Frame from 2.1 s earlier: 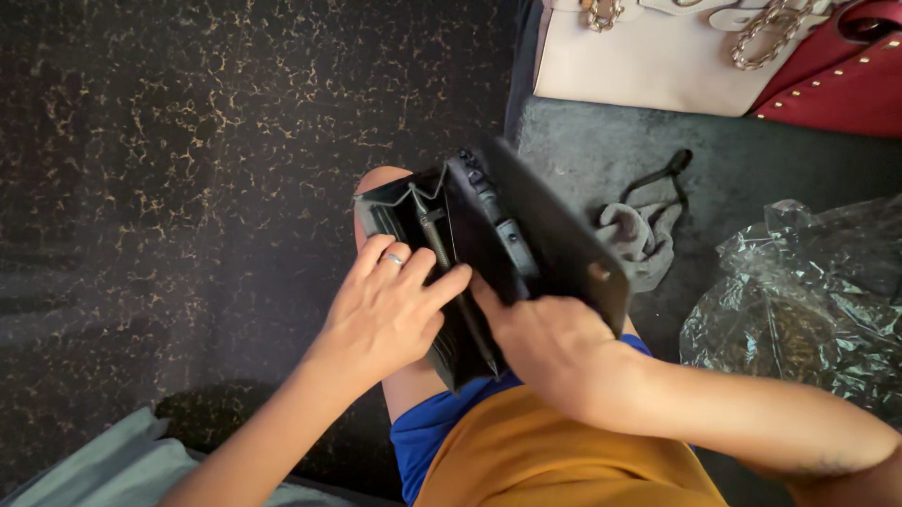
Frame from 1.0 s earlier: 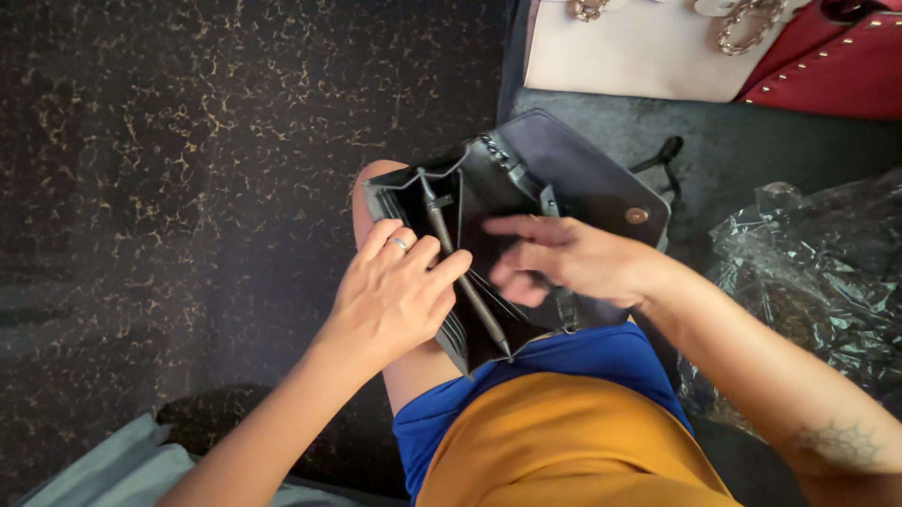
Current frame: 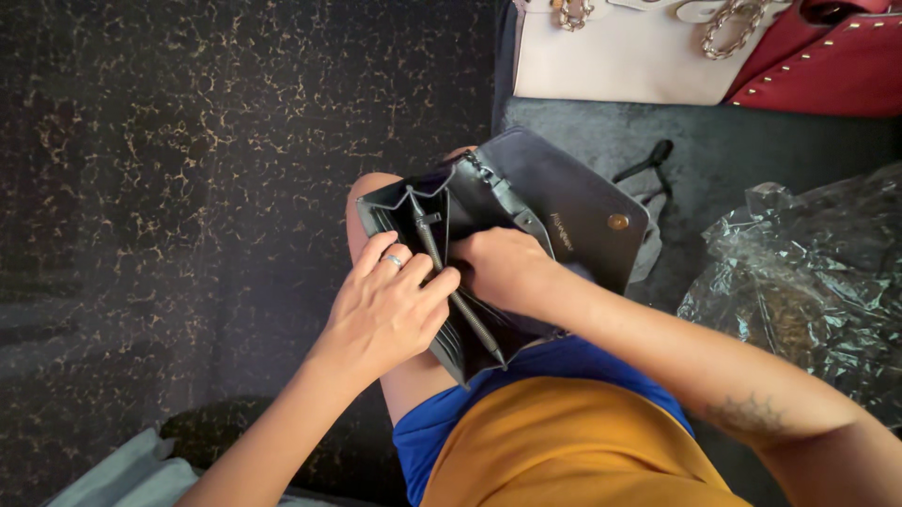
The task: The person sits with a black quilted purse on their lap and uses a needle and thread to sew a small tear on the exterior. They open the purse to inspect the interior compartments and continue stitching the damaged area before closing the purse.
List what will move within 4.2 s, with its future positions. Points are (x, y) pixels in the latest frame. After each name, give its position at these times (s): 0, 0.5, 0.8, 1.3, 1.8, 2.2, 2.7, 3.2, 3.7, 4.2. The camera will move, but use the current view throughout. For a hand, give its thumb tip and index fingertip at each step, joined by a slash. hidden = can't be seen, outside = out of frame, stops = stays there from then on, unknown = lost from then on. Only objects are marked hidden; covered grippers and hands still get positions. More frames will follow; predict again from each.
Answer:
bunch of black hairpins and hair ties: hidden hidden hidden (543, 226) (508, 243) (435, 265) (430, 275) (423, 287) (423, 301) (419, 305)
left hand: (441, 293)/(450, 273) (440, 294)/(449, 274) (440, 291)/(451, 270) (469, 290)/(486, 245) (472, 284)/(466, 264) (389, 297)/(404, 286) (442, 301)/(437, 293) (435, 310)/(429, 305) (442, 322)/(435, 310) (425, 325)/(428, 318)
right hand: (464, 274)/(455, 271) (469, 276)/(463, 274) (484, 281)/(485, 282) (524, 233)/(521, 230) (499, 241)/(488, 242) (434, 259)/(401, 233) (427, 258)/(397, 253) (444, 276)/(427, 257) (433, 291)/(438, 271) (429, 297)/(426, 273)

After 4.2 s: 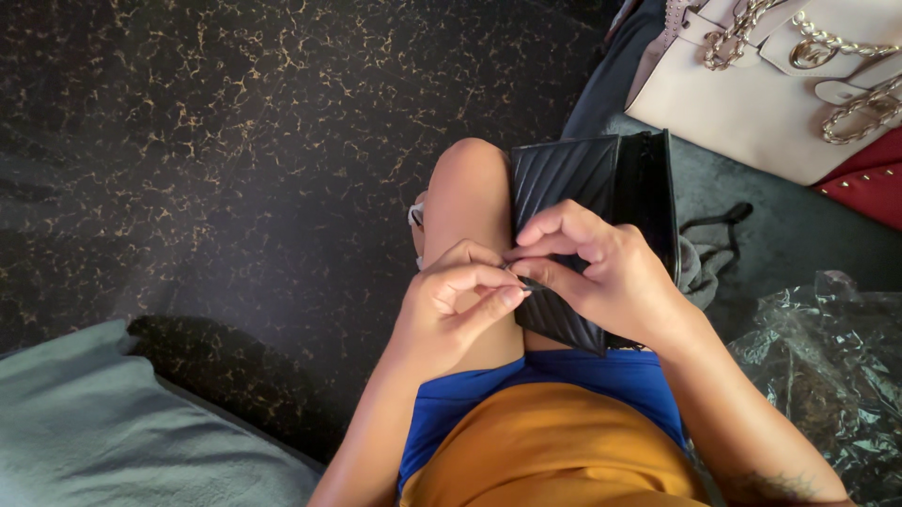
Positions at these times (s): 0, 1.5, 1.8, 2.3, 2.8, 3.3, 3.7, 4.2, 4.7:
bunch of black hairpins and hair ties: (516, 273) (510, 252) (503, 260) (507, 257) (510, 264) (513, 252) (499, 271) (493, 281) (510, 273)
left hand: (518, 295)/(521, 289) (500, 261)/(502, 249) (495, 257)/(493, 251) (500, 257)/(493, 256) (499, 259)/(494, 259) (486, 263)/(485, 254) (505, 287)/(498, 261) (505, 289)/(502, 258) (510, 287)/(504, 254)
right hand: (528, 268)/(533, 244) (533, 248)/(525, 244) (511, 265)/(509, 254) (524, 259)/(519, 252) (531, 259)/(525, 259) (527, 254)/(528, 250) (514, 270)/(510, 270) (511, 278)/(508, 276) (535, 262)/(535, 262)

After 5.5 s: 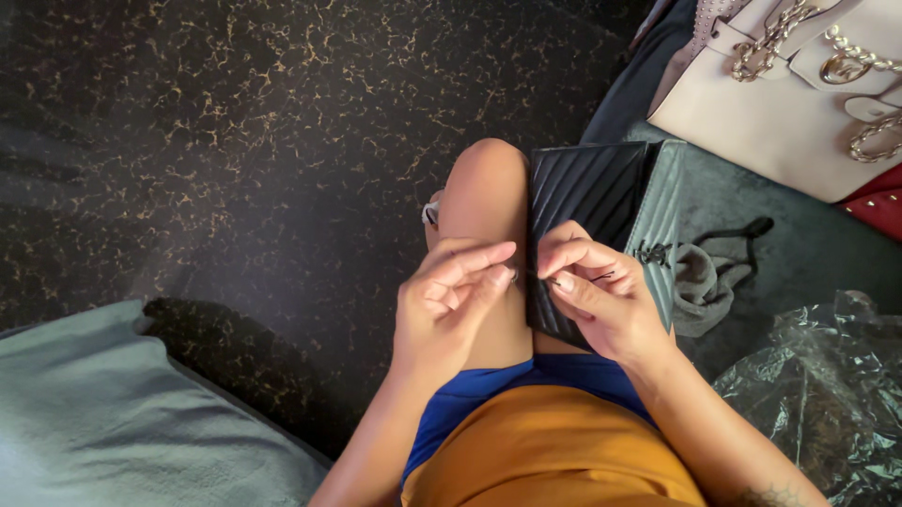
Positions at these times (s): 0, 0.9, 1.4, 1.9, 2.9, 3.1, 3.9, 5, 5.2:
bunch of black hairpins and hair ties: (527, 275) (510, 269) (523, 276) (526, 265) (523, 270) (524, 272) (515, 285) (541, 275) (577, 264)
left hand: (503, 275)/(511, 246) (502, 269)/(506, 241) (529, 284)/(523, 260) (522, 264)/(516, 258) (518, 265)/(510, 266) (514, 267)/(509, 270) (523, 297)/(523, 253) (529, 268)/(542, 252) (563, 271)/(581, 254)
right hand: (560, 280)/(547, 273) (522, 283)/(513, 279) (561, 308)/(555, 196) (531, 279)/(537, 241) (536, 268)/(543, 265) (535, 266)/(543, 265) (531, 281)/(535, 279) (539, 294)/(518, 267) (561, 284)/(533, 285)

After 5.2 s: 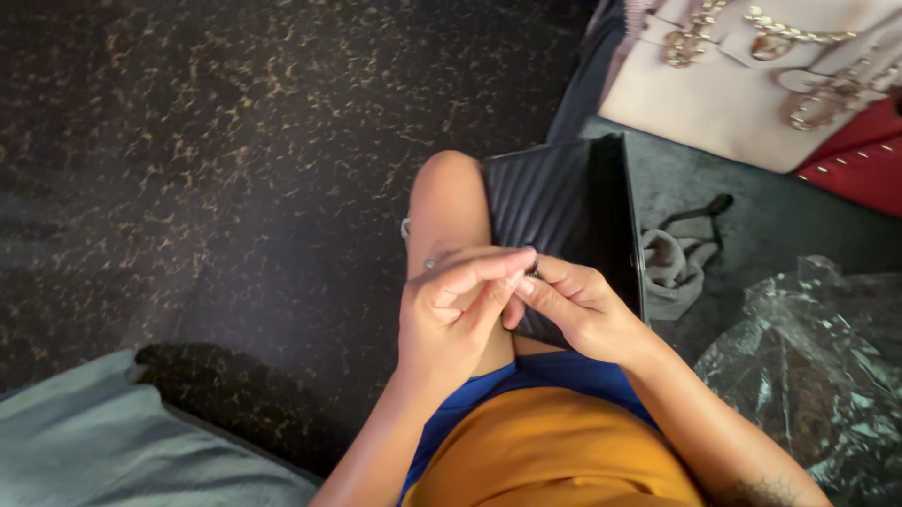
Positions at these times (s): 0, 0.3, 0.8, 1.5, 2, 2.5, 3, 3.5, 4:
black quilted purse: (567, 232) (567, 232) (579, 250) (527, 256) (520, 260) (501, 244) (499, 247) (520, 240) (555, 254)
bunch of black hairpins and hair ties: (531, 265) (693, 231) (648, 242) (584, 243) (566, 250) (562, 228) (568, 236) (576, 248) (626, 243)
left hand: (515, 273)/(531, 255) (598, 267)/(609, 248) (567, 271)/(577, 248) (500, 295)/(521, 267) (500, 339)/(501, 274) (491, 335)/(485, 271) (490, 333)/(485, 276) (503, 363)/(510, 308) (515, 280)/(480, 207)
right hand: (521, 286)/(496, 290) (669, 240)/(656, 225) (632, 254)/(624, 246) (548, 268)/(588, 256) (524, 274)/(574, 247) (534, 255)/(569, 230) (534, 252)/(572, 225) (541, 261)/(576, 238) (577, 242)/(627, 232)

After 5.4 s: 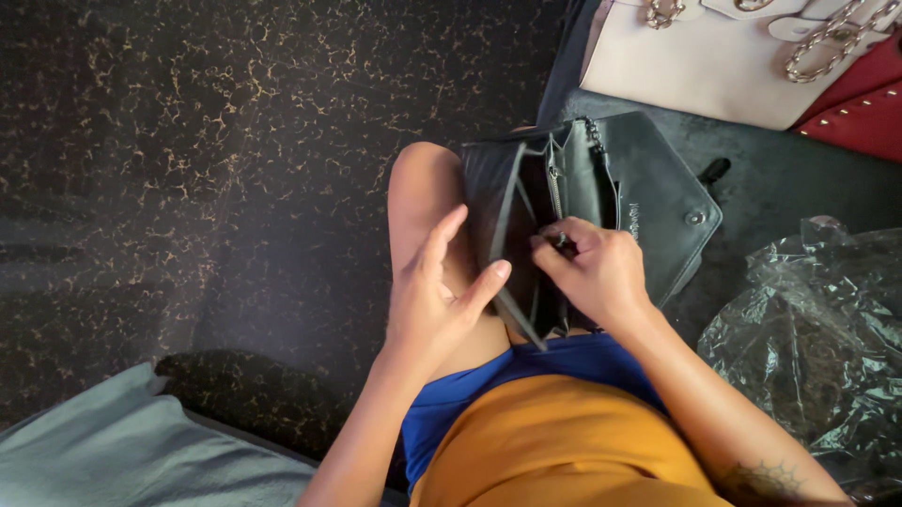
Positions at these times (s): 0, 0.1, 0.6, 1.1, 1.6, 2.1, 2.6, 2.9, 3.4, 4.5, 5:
black quilted purse: (571, 225) (566, 228) (571, 223) (578, 231) (578, 235) (568, 240) (425, 273) (424, 274) (555, 226) (574, 232) (576, 229)
bunch of black hairpins and hair ties: (561, 242) (570, 238) (609, 229) (622, 228) (606, 227) (596, 230) (603, 300) (503, 263) (507, 302) (581, 205) (549, 176)
left hand: (501, 271)/(459, 211) (515, 270)/(467, 210) (563, 272)/(477, 192) (524, 285)/(553, 222) (508, 287)/(537, 246) (507, 290)/(532, 262) (451, 315)/(460, 276) (479, 339)/(463, 310) (543, 307)/(536, 248) (527, 321)/(524, 266) (499, 274)/(490, 266)
right hand: (539, 247)/(547, 235) (552, 245)/(555, 237) (574, 227)/(569, 230) (615, 235)/(591, 218) (601, 251)/(577, 213) (581, 246)/(563, 219) (616, 325)/(577, 329) (474, 274)/(473, 252) (502, 331)/(484, 332) (561, 217)/(552, 208) (530, 182)/(543, 172)

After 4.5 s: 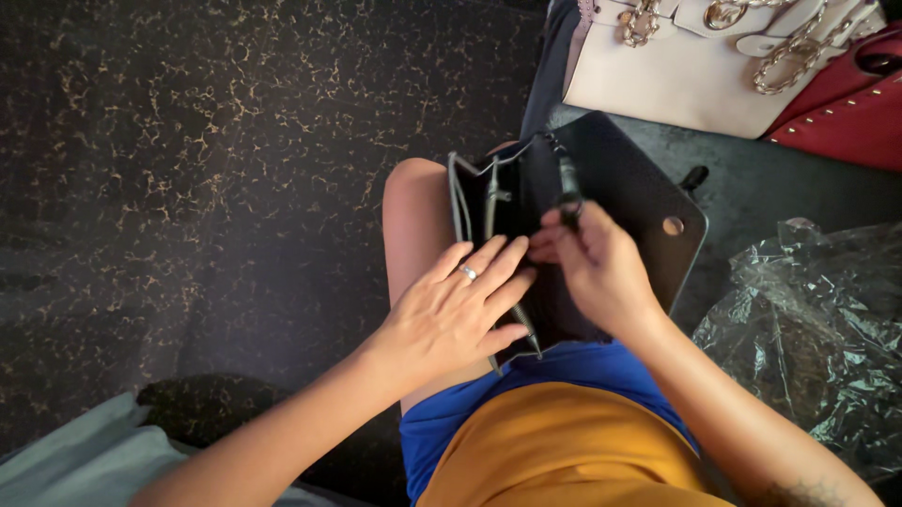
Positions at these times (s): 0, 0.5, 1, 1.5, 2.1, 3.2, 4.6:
black quilted purse: (564, 239) (565, 236) (572, 237) (554, 236) (563, 233) (554, 234) (594, 237)
bunch of black hairpins and hair ties: (569, 213) (537, 186) (537, 191) hidden hidden hidden hidden
left hand: (521, 328)/(516, 274) (491, 284)/(482, 275) (500, 281)/(495, 243) (488, 275)/(498, 234) (494, 278)/(506, 262) (474, 299)/(481, 284) (539, 201)/(503, 146)
right hand: (550, 225)/(541, 217) (519, 191)/(531, 181) (526, 193)/(530, 180) (546, 324)/(537, 307) (531, 270)/(548, 251) (539, 326)/(544, 295) (617, 280)/(752, 211)

